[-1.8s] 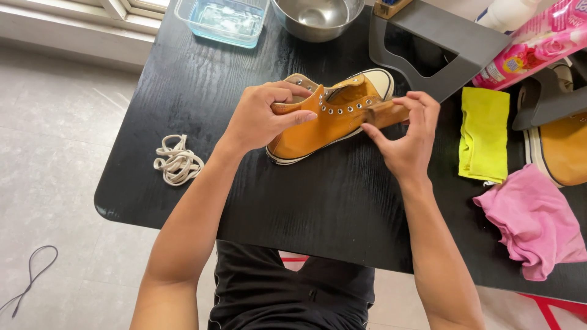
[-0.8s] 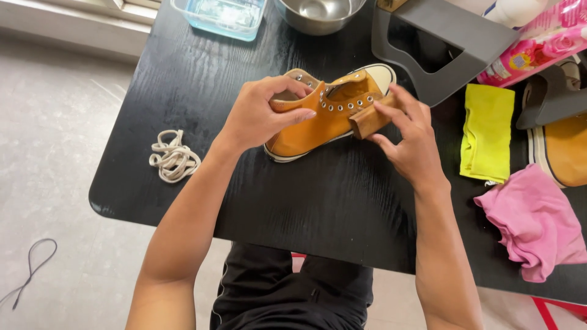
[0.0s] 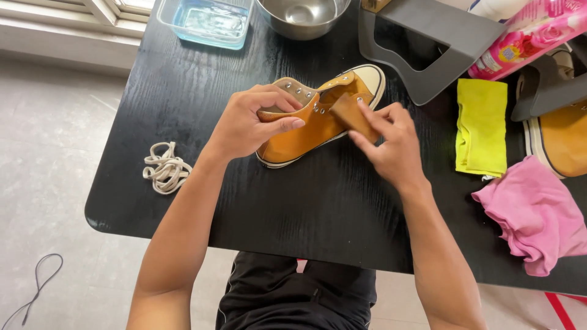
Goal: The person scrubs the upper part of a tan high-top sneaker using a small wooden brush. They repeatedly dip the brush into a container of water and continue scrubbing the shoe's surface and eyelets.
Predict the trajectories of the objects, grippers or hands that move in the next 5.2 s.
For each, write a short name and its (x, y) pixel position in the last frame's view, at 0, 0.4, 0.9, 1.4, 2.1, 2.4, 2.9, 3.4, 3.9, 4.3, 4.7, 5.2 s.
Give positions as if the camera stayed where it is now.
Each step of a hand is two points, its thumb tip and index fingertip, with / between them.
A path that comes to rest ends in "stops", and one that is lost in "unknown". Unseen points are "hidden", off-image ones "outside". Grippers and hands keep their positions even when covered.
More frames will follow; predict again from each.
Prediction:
small wooden brush with brown bristles: (355, 116) (359, 113) (334, 130) (308, 159) (286, 164) (281, 170) (303, 139) (333, 109) (326, 118) (316, 126) (307, 142) (286, 160)
left hand: (302, 125)/(298, 117) (303, 127)/(296, 125) (293, 128)/(304, 98) (273, 118)/(302, 108) (260, 113)/(304, 111) (260, 111)/(306, 109) (263, 113)/(307, 97) (276, 105)/(303, 100) (273, 106)/(305, 107) (270, 107)/(304, 107) stops
right hand: (350, 135)/(360, 105) (353, 130)/(365, 98) (331, 148)/(336, 114) (317, 164)/(309, 145) (302, 158)/(287, 155) (296, 167)/(282, 159) (314, 143)/(312, 122) (332, 127)/(345, 104) (327, 137)/(338, 114) (319, 142)/(332, 120) (313, 151)/(323, 132) (295, 163)/(296, 151)

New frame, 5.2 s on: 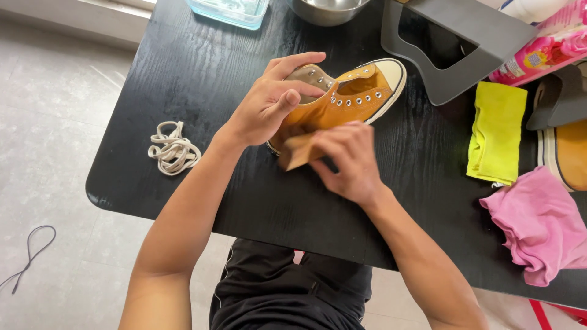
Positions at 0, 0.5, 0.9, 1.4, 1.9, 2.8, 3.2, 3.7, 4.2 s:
small wooden brush with brown bristles: (302, 150) (319, 137) (352, 114) (352, 115) (318, 142) (308, 150) (300, 163) (370, 107) (364, 110)
left hand: (294, 94)/(326, 98) (309, 86)/(281, 127) (311, 87)/(280, 130) (306, 93)/(278, 139) (302, 90)/(282, 128) (308, 101)/(289, 128) (308, 103)/(280, 132) (315, 111)/(306, 112) (311, 102)/(311, 117)
right hand: (311, 154)/(313, 142) (324, 146)/(333, 129) (350, 128)/(371, 111) (344, 131)/(371, 109) (327, 145)/(330, 132) (318, 154)/(318, 138) (316, 161)/(305, 152) (382, 126)/(378, 97) (373, 130)/(372, 101)

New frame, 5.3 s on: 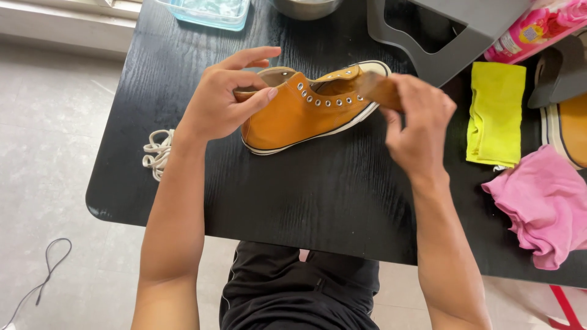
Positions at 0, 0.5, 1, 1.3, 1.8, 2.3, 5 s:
tan high-top sneaker: (310, 109) (294, 107) stops
small wooden brush with brown bristles: (382, 91) (367, 45) outside outside outside outside hidden
left hand: (274, 89)/(271, 103) (238, 38)/(257, 68) (250, 47)/(254, 76) (260, 59)/(259, 82) stops
right hand: (388, 112)/(391, 79) (373, 68)/(379, 28) outside outside outside outside unknown

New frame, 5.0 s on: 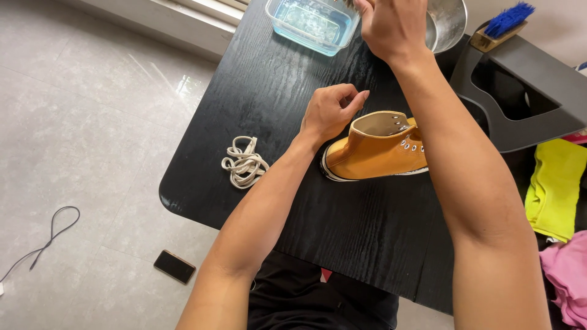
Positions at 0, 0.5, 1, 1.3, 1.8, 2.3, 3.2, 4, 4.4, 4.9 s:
small wooden brush with brown bristles: hidden hidden hidden (477, 110) (472, 159) (452, 159) (474, 153) (467, 161) (469, 156) (463, 154)
left hand: (366, 93)/(353, 111) (366, 92)/(352, 110) (367, 92)/(358, 108) (367, 94)/(351, 113) (364, 110)/(357, 117) (355, 118)/(351, 125) (352, 119)/(348, 126) stops

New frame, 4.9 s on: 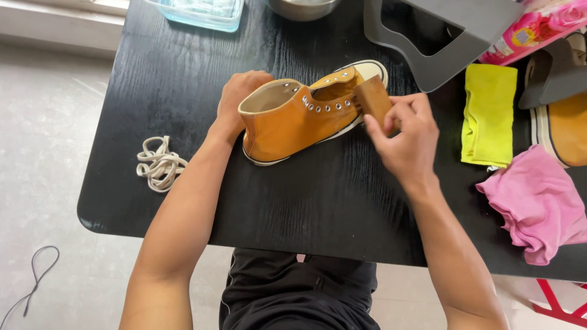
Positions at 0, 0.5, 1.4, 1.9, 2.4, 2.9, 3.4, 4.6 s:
small wooden brush with brown bristles: (376, 105) (358, 108) (376, 107) (378, 107) (381, 103) (385, 100) (377, 111) (387, 111)
right hand: (364, 120)/(388, 135) (351, 128)/(373, 139) (360, 122)/(375, 89) (362, 121)/(377, 88) (368, 115)/(383, 84) (373, 113)/(389, 82) (365, 128)/(377, 95) (379, 124)/(387, 95)

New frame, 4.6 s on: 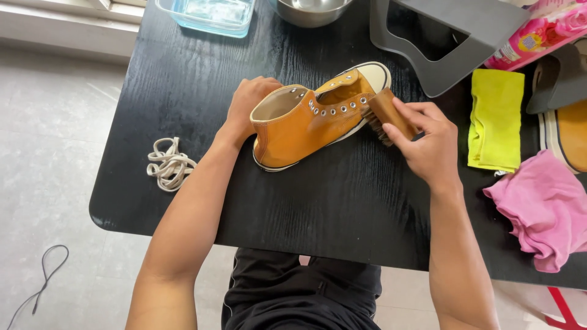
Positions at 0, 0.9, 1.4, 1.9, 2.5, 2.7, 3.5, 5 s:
small wooden brush with brown bristles: (392, 116) (389, 112) (387, 110) (370, 117) (354, 120) (334, 134) (365, 118) (353, 120)
left hand: (282, 98)/(277, 111) (281, 98)/(276, 111) (281, 99)/(275, 111) (281, 88)/(285, 94) (301, 111)/(291, 114) (301, 111)/(302, 119) (305, 118)/(304, 123) (308, 120)/(308, 125)
right hand: (384, 129)/(391, 100) (381, 121)/(389, 96) (376, 121)/(387, 95) (359, 129)/(368, 102) (354, 136)/(356, 107) (343, 145)/(336, 120) (361, 131)/(378, 102) (355, 129)/(356, 108)

